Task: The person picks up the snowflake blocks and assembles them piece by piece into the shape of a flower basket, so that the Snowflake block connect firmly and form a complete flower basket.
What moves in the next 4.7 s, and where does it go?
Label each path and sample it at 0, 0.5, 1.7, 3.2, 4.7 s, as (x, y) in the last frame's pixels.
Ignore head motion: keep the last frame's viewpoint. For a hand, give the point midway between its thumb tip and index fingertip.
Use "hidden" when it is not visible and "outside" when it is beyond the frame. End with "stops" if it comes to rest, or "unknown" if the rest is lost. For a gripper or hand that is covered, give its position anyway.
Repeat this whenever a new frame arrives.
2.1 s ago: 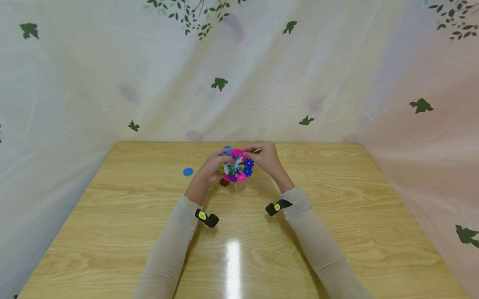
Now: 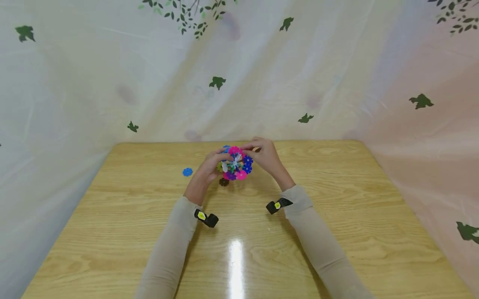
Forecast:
multicolored snowflake block basket: (236, 164) (236, 165) (238, 156) (273, 165) (272, 163)
left hand: (233, 154) (232, 154) (234, 146) (262, 158) (256, 154)
right hand: (241, 150) (241, 150) (249, 146) (282, 158) (285, 152)

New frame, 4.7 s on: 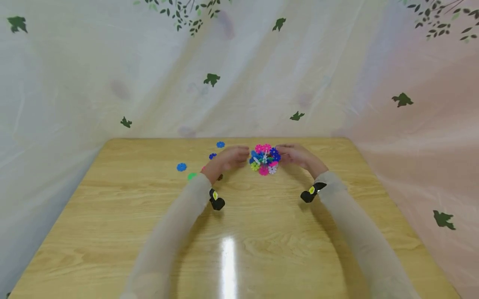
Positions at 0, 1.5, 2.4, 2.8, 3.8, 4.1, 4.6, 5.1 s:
pink snowflake block: hidden (206, 169) (205, 171) (205, 168) (214, 157) (216, 157) (214, 155) (209, 154)
brown snowflake block: (220, 177) (216, 175) (220, 171) (220, 166) (220, 153) (221, 152) (219, 151) (214, 148)
left hand: (249, 150) (208, 169) (207, 172) (207, 167) (214, 155) (217, 154) (215, 153) (211, 152)
right hand: (277, 148) (217, 176) (220, 174) (219, 166) (219, 150) (220, 150) (218, 150) (222, 149)

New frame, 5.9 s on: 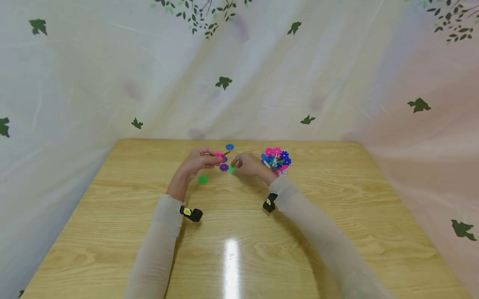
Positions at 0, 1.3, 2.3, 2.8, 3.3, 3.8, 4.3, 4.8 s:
pink snowflake block: (220, 157) (217, 155) (216, 154) (214, 152) (217, 153) (214, 152) (215, 162) (206, 159)
brown snowflake block: (227, 153) (225, 152) (225, 154) (223, 152) (225, 154) (223, 153) (217, 153) (212, 154)
green snowflake block: (233, 169) (233, 151) (232, 154) (230, 152) (231, 154) (229, 152) (226, 153) (218, 147)
left hand: (221, 158) (219, 156) (223, 154) (222, 152) (224, 154) (224, 152) (226, 152) (217, 146)
right hand: (233, 170) (236, 146) (233, 149) (232, 148) (233, 149) (230, 146) (228, 148) (226, 156)

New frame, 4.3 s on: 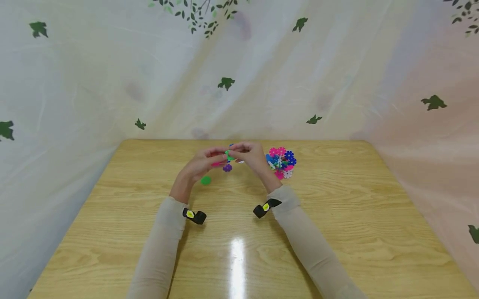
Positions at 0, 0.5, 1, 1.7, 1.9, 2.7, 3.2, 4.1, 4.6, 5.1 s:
pink snowflake block: (217, 164) (209, 161) (207, 161) (207, 163) (208, 163) (212, 163) (211, 163) (216, 163) (214, 164) (205, 161)
brown snowflake block: (220, 155) (215, 155) (213, 156) (212, 158) (213, 158) (216, 157) (216, 157) (220, 157) (219, 159) (208, 154)
green snowflake block: (228, 155) (220, 148) (217, 149) (216, 151) (216, 152) (220, 151) (221, 151) (225, 151) (224, 153) (211, 148)
purple snowflake block: (228, 168) (228, 168) (228, 168) (233, 169) (233, 162) (230, 148) (228, 150) (230, 149) (229, 148) (217, 143)
left hand: (228, 154) (219, 147) (217, 148) (217, 149) (218, 149) (221, 147) (221, 148) (225, 148) (225, 147) (214, 144)
right hand: (230, 150) (229, 158) (227, 169) (234, 167) (233, 160) (231, 147) (230, 148) (232, 148) (231, 148) (221, 159)

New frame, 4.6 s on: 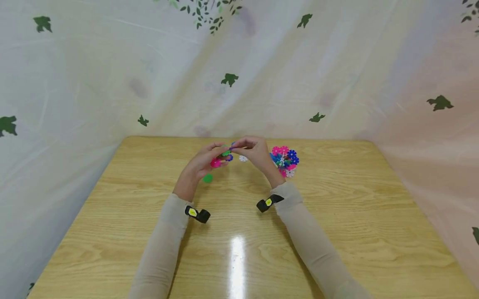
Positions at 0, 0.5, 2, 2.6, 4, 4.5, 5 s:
pink snowflake block: (216, 163) (206, 160) (202, 161) (207, 164) (212, 165) (210, 167) (205, 165)
brown snowflake block: (222, 158) (210, 153) hidden hidden hidden hidden (205, 159)
green snowflake block: (226, 153) (213, 147) (209, 148) (215, 152) (219, 151) (217, 154) (207, 152)
purple snowflake block: (231, 148) (219, 141) (216, 144) (223, 148) (226, 150) hidden hidden
green snowflake block: (208, 178) (208, 178) (224, 173) (233, 151) (233, 149) (230, 150) (218, 140)
left hand: (227, 147) (216, 143) (214, 143) (220, 147) (227, 149) (228, 149) (216, 141)
right hand: (233, 148) (223, 159) (224, 173) (234, 148) (234, 143) (232, 145) (239, 148)

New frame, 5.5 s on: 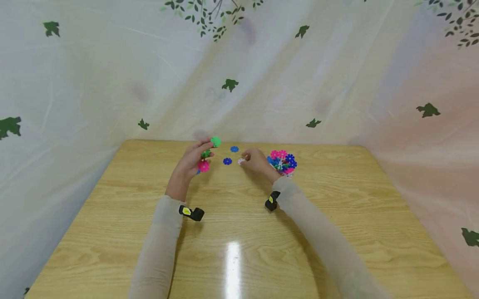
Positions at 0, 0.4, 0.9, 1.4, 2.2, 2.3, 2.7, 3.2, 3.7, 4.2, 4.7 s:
pink snowflake block: (204, 167) (206, 167) (207, 168) (208, 171) (209, 172) (210, 172) (211, 172) (212, 177) (205, 175) (197, 173) (199, 175)
brown snowflake block: (204, 160) (207, 160) (208, 162) (209, 165) hidden hidden hidden (213, 169) (203, 167) (197, 166) (199, 167)
green snowflake block: (207, 154) (209, 155) (210, 156) (212, 159) (215, 160) (215, 160) (216, 160) (215, 163) (205, 160) (199, 158) (200, 160)
green snowflake block: (216, 142) (219, 143) (220, 145) (223, 149) (225, 150) (226, 150) (228, 151) (225, 153) (211, 147) (205, 144) (207, 146)
white snowflake block: (242, 162) (240, 164) (234, 162) (234, 152) (232, 150) (233, 150) (234, 151) (230, 153) (220, 148) (214, 146) (216, 147)
left hand: (214, 142) (217, 142) (218, 144) (221, 148) (223, 149) (223, 149) (225, 149) (225, 150) (217, 147) (212, 146) (213, 146)
right hand: (242, 159) (241, 165) (235, 161) (234, 150) (232, 150) (233, 151) (233, 151) (231, 152) (232, 152) (232, 160) (227, 161)

